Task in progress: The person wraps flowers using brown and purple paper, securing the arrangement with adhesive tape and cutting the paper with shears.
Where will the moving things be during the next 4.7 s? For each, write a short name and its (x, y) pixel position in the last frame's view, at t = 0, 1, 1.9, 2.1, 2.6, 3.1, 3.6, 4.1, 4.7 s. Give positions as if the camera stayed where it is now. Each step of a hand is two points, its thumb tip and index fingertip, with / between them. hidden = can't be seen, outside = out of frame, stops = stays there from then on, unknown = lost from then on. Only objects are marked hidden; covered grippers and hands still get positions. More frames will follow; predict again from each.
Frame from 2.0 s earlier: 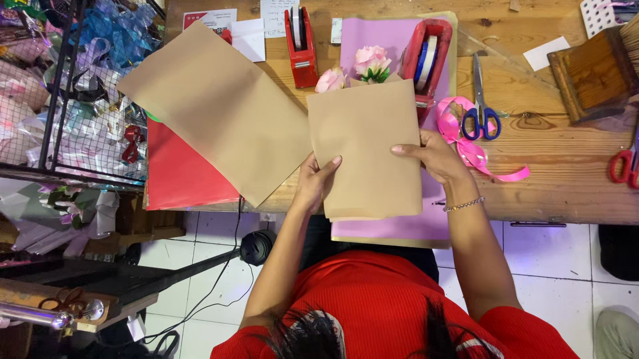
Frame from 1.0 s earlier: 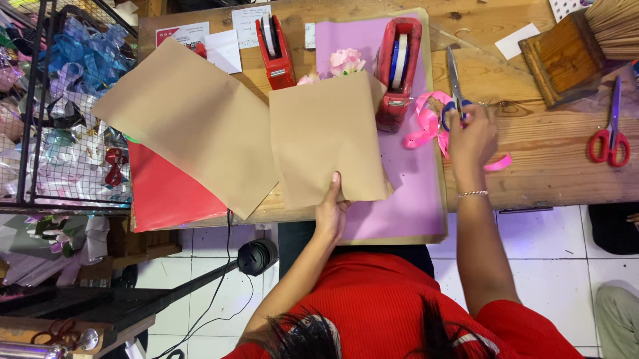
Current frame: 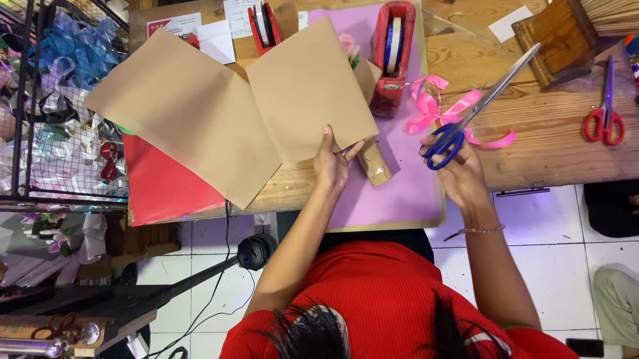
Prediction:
brown paper sheet: (312, 93) (301, 92) (316, 107) (314, 111) (317, 134) (299, 143) (307, 161) (316, 172) (301, 152)
blue-handled scissors: (467, 120) (394, 185) (391, 180) (394, 178) (397, 175) (380, 164) (380, 140) (393, 109) (459, 101)
left hand: (327, 127)/(336, 124) (319, 125)/(327, 120) (353, 145)/(352, 141) (356, 147)/(353, 145) (360, 168)/(360, 183) (358, 181)/(345, 192) (364, 206)/(359, 210) (361, 225)/(351, 226) (345, 208)/(339, 198)
right hand: (432, 160)/(439, 139) (420, 199)/(383, 217) (413, 188)/(383, 209) (424, 185)/(383, 207) (426, 180)/(389, 203) (404, 168)/(374, 191) (409, 143)/(376, 167) (415, 115)/(384, 134) (464, 120)/(483, 105)

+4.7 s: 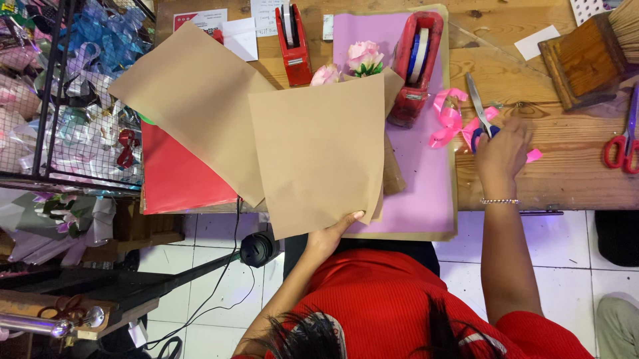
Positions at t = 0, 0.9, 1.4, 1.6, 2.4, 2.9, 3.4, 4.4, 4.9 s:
brown paper sheet: (319, 155) (321, 153) (331, 148) (333, 152) (362, 122) (384, 118) (457, 95) (363, 129) (362, 137)
second brown paper sheet: hidden hidden hidden hidden (290, 178) (242, 147) (226, 113) stops
large red tape dispenser: (415, 66) (451, 51) (523, 21) (525, 33) (522, 38) stops
left hand: (359, 215)/(354, 204) (361, 210)/(347, 195) (368, 206)/(348, 185) (366, 208)/(347, 189) (332, 197)/(345, 182) (210, 150)/(206, 137) (192, 137)/(173, 111) (329, 116)/(328, 128) (326, 134)/(326, 140)
right hand: (485, 137)/(506, 124) (435, 80)/(467, 71) (491, 59)/(531, 41) (498, 72)/(533, 56) (375, 141)/(388, 124) (406, 120)/(413, 105) (477, 111)/(489, 92) (431, 119)/(432, 111) (404, 140)/(409, 137)

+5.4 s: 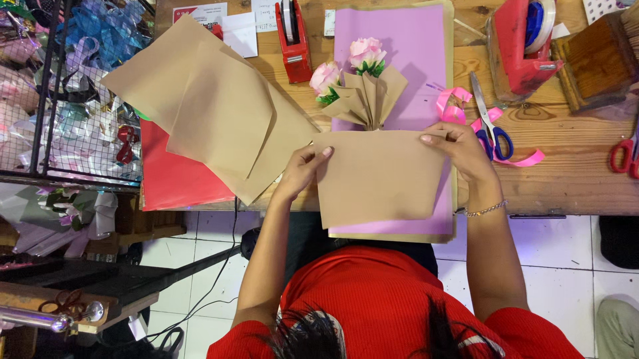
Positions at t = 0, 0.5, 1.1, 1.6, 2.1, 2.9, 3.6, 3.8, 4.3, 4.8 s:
brown paper sheet: (379, 176) (383, 182) (387, 179) (386, 178) (388, 178) (385, 177) (386, 179) (390, 174) stops
left hand: (333, 149)/(328, 161) (337, 150)/(337, 140) (329, 148)/(339, 138) (336, 153)/(340, 144) (339, 146)/(340, 144) (343, 163)/(341, 135) (343, 152)/(343, 149) (348, 148)/(349, 144) (346, 146)/(346, 145) (348, 146)/(350, 140)
right hand: (422, 139)/(420, 132) (420, 141)/(420, 129) (427, 132)/(421, 128) (425, 142)/(422, 133) (428, 133)/(426, 125) (421, 151)/(417, 135) (422, 142)/(422, 139) (423, 127)/(422, 121) (406, 126)/(402, 120) (398, 130)/(401, 126)

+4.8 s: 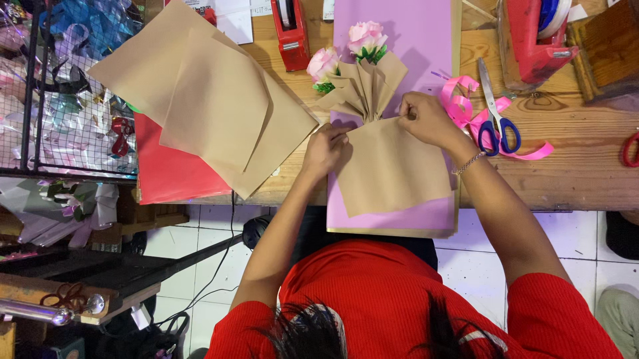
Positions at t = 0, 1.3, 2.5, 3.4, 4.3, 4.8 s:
brown paper sheet: (392, 166) (394, 162) (384, 162) (384, 162) (373, 181) (374, 182)
pink rose bouquet: (364, 90) (364, 90) (362, 91) (366, 91) (387, 93) (390, 94)
left hand: (347, 138)/(350, 132) (344, 129)/(346, 130) (354, 125)/(353, 124) (358, 125)/(352, 123) (357, 126)/(348, 119) (365, 128)/(362, 124)
right hand: (400, 122)/(403, 117) (385, 117)/(385, 112) (382, 121)/(383, 114) (380, 121)/(382, 117) (382, 136)/(385, 133) (385, 136)/(389, 134)

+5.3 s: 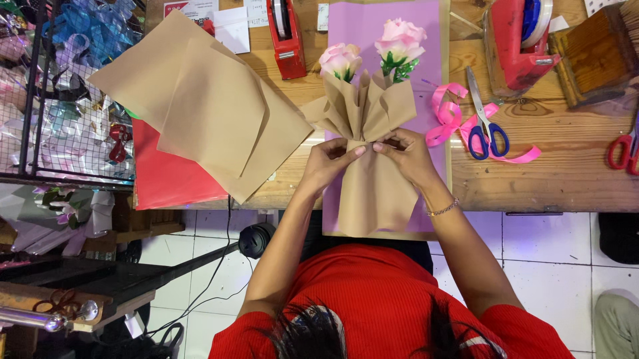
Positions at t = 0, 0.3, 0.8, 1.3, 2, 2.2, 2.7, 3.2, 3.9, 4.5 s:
brown paper sheet: (373, 191) (372, 193) (371, 193) (367, 193) (358, 201) (359, 201) (358, 201) (358, 193) (352, 161) (360, 159)
pink rose bouquet: (365, 110) (356, 114) (365, 115) (360, 112) (354, 119) (346, 117) (340, 114) (333, 110) (389, 122) (402, 117)
left hand: (361, 153)/(352, 146) (371, 157)/(353, 145) (373, 159)/(352, 149) (369, 161)/(361, 153) (347, 175)/(354, 156) (342, 170)/(359, 154) (338, 172)/(354, 150) (342, 163)/(348, 143) (376, 161)/(359, 138) (381, 156)/(347, 131)
right hand: (374, 146)/(378, 142) (369, 150)/(372, 146) (379, 154)/(396, 153) (382, 149)/(385, 148) (375, 160)/(374, 159) (372, 158)/(376, 154) (367, 150)/(379, 149) (365, 137)/(373, 144) (360, 161)/(363, 144) (373, 152)/(379, 123)

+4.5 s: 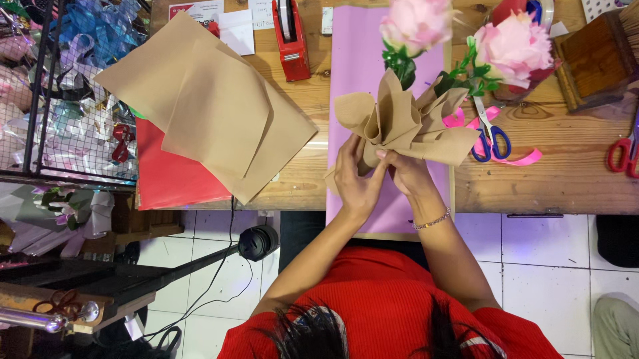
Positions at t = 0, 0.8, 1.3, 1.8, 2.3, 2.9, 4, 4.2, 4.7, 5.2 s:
brown paper sheet: (365, 160) (355, 152) (345, 150) (347, 156) (348, 151) (343, 149) (338, 144) (338, 146) (332, 140) (335, 157)
large red tape dispenser: (523, 45) (523, 45) (526, 28) (408, 7) (379, 65) stops
pink rose bouquet: (407, 118) (393, 114) (385, 117) (396, 127) (426, 121) (442, 114) (431, 119) (433, 118) stops
left hand: (387, 157)/(354, 131) (370, 158)/(355, 134) (357, 155)/(345, 132) (362, 168)/(352, 139) (385, 154)/(384, 126) (389, 150)/(384, 127) (384, 149)/(388, 125) (387, 151)/(389, 125) (388, 149)/(392, 121) (399, 153)/(390, 126)
right hand: (378, 153)/(383, 124) (445, 105)/(477, 90) (507, 66)/(548, 48) (437, 58)/(445, 45) (385, 175)/(398, 153) (388, 90)/(393, 95) (409, 162)/(409, 161) (404, 157)/(403, 154) (401, 142)/(411, 142) (408, 149)/(409, 144)

